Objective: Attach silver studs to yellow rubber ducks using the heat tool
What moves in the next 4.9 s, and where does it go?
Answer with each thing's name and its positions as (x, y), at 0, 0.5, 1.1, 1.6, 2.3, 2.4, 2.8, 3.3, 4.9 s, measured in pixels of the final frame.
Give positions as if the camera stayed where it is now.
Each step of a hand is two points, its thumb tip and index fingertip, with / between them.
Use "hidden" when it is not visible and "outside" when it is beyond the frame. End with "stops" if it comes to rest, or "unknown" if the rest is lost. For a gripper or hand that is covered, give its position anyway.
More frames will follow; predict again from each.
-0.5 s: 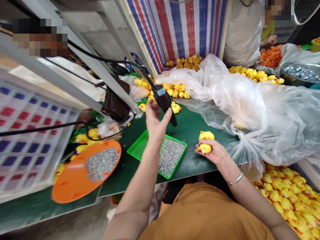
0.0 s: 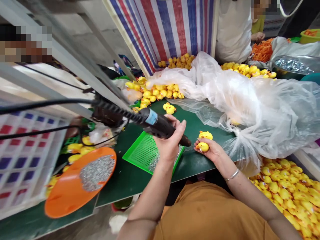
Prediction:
black corded heat tool: (162, 126) (164, 130) (173, 130) (169, 137) (168, 123) (166, 122) (165, 121) (166, 120) (152, 105)
pair of yellow rubber ducks: (204, 141) (202, 141) (202, 139) (200, 138) (196, 144) (196, 144) (195, 147) (195, 146) hidden
left hand: (184, 122)/(175, 119) (185, 124)/(177, 119) (197, 124)/(187, 125) (190, 128)/(181, 127) (188, 116)/(181, 117) (188, 114)/(182, 117) (188, 116)/(182, 118) (188, 113)/(179, 117) (171, 113)/(171, 104)
right hand: (196, 139)/(199, 137) (195, 140)/(198, 138) (194, 139)/(196, 136) (192, 139)/(193, 136) (188, 144)/(189, 144) (187, 144)/(188, 144) (186, 146)/(186, 145) (186, 147)/(186, 146) (232, 166)/(228, 157)

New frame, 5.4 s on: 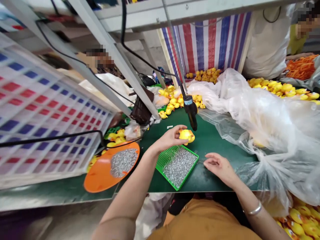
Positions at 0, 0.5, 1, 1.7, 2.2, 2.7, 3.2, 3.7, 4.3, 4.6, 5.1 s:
pair of yellow rubber ducks: (186, 136) (190, 140) (208, 156) (209, 157) (208, 157) (208, 158) (206, 158) (204, 159) (208, 159) (211, 158) (211, 156)
left hand: (188, 141)/(188, 129) (185, 139)/(187, 134) (188, 160)/(187, 159) (184, 163)/(185, 165) (187, 158)/(188, 159) (188, 158)/(187, 160) (202, 160)/(202, 160) (203, 159)/(201, 159) (190, 163)/(191, 163) (189, 159)/(191, 160) (206, 165)/(208, 166)
right hand: (203, 164)/(205, 159) (200, 160)/(205, 145) (206, 162)/(204, 155) (203, 161)/(202, 152) (201, 165)/(201, 154) (202, 166)/(202, 155) (199, 173)/(199, 156) (196, 173)/(199, 156) (204, 165)/(202, 158) (207, 157)/(206, 156) (206, 156)/(205, 152)

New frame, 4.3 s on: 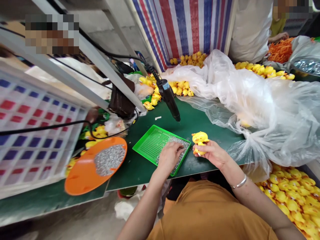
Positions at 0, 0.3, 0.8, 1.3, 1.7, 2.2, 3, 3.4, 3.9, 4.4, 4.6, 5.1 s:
black corded heat tool: (169, 99) (169, 99) (169, 99) (169, 99) (174, 98) (185, 112) (189, 117) (181, 115) (178, 125) (181, 129) stops
pair of yellow rubber ducks: (200, 142) (203, 141) (202, 139) (202, 140) (207, 146) (206, 145) (204, 146) (203, 141) (208, 138) stops
left hand: (183, 149)/(184, 149) (181, 146)/(183, 147) (198, 148)/(200, 148) (189, 135)/(184, 130) (188, 108)/(177, 99) (204, 113)/(193, 107) (212, 117)/(199, 117) (204, 112)/(190, 110) (202, 122)/(189, 117) (205, 126)/(193, 124) stops
right hand: (196, 148)/(194, 142) (199, 140)/(197, 140) (197, 139)/(197, 137) (197, 141)/(197, 138) (200, 147)/(200, 144) (198, 146)/(199, 144) (197, 146)/(195, 146) (197, 141)/(198, 140) (200, 137)/(203, 135) stops

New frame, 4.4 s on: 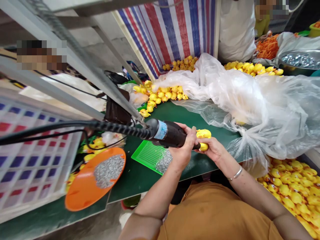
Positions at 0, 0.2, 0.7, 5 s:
black corded heat tool: (171, 134) (170, 134) (171, 133) (176, 98)
left hand: (195, 128)/(185, 127) (195, 129)/(184, 128) (196, 127)/(185, 127) (158, 130)/(164, 130)
right hand: (197, 141)/(198, 139) (196, 141)/(198, 139) (195, 140)/(198, 138) (177, 230)/(184, 227)

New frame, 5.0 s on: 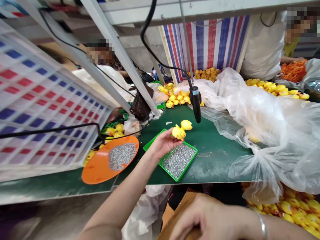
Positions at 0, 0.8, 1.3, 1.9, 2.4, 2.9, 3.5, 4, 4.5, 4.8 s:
pair of yellow rubber ducks: (182, 129) (217, 159) (211, 152) (215, 152) (213, 156) (213, 151) (214, 149) (214, 150) stops
left hand: (174, 129)/(178, 130) (184, 155)/(184, 153) (195, 149)/(197, 150) (210, 150)/(212, 148) (201, 148)/(201, 148) (185, 152)/(186, 153) (204, 152)/(205, 152) (209, 156)/(209, 157) stops
right hand: (181, 231)/(184, 232) (213, 163)/(208, 153) (203, 153)/(204, 146) (204, 154)/(208, 145) (206, 157)/(206, 152) (208, 146)/(208, 145) (209, 143)/(210, 141) (208, 144)/(209, 142) (208, 146)/(208, 145) (209, 146)/(208, 145)

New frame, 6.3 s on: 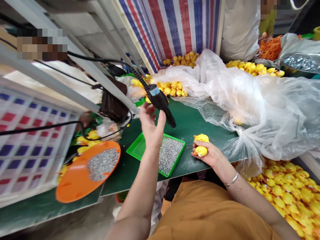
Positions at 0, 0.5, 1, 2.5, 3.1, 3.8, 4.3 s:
black corded heat tool: (161, 105) (158, 114) (160, 122) (165, 112) (171, 109) (169, 113) (152, 102)
pair of yellow rubber ducks: (201, 145) (203, 138) (203, 137) (204, 130) (201, 136) (199, 139) (273, 179)
left hand: (165, 114)/(153, 105) (173, 112)/(169, 106) (181, 119)/(173, 114) (185, 106)/(177, 105) (189, 104)/(184, 104) (191, 108)/(185, 108) (165, 96)/(157, 99)
right hand: (194, 142)/(195, 140) (196, 136)/(198, 133) (196, 135)/(198, 133) (198, 129)/(199, 124) (195, 135)/(196, 134) (193, 138)/(194, 138) (275, 184)/(261, 155)

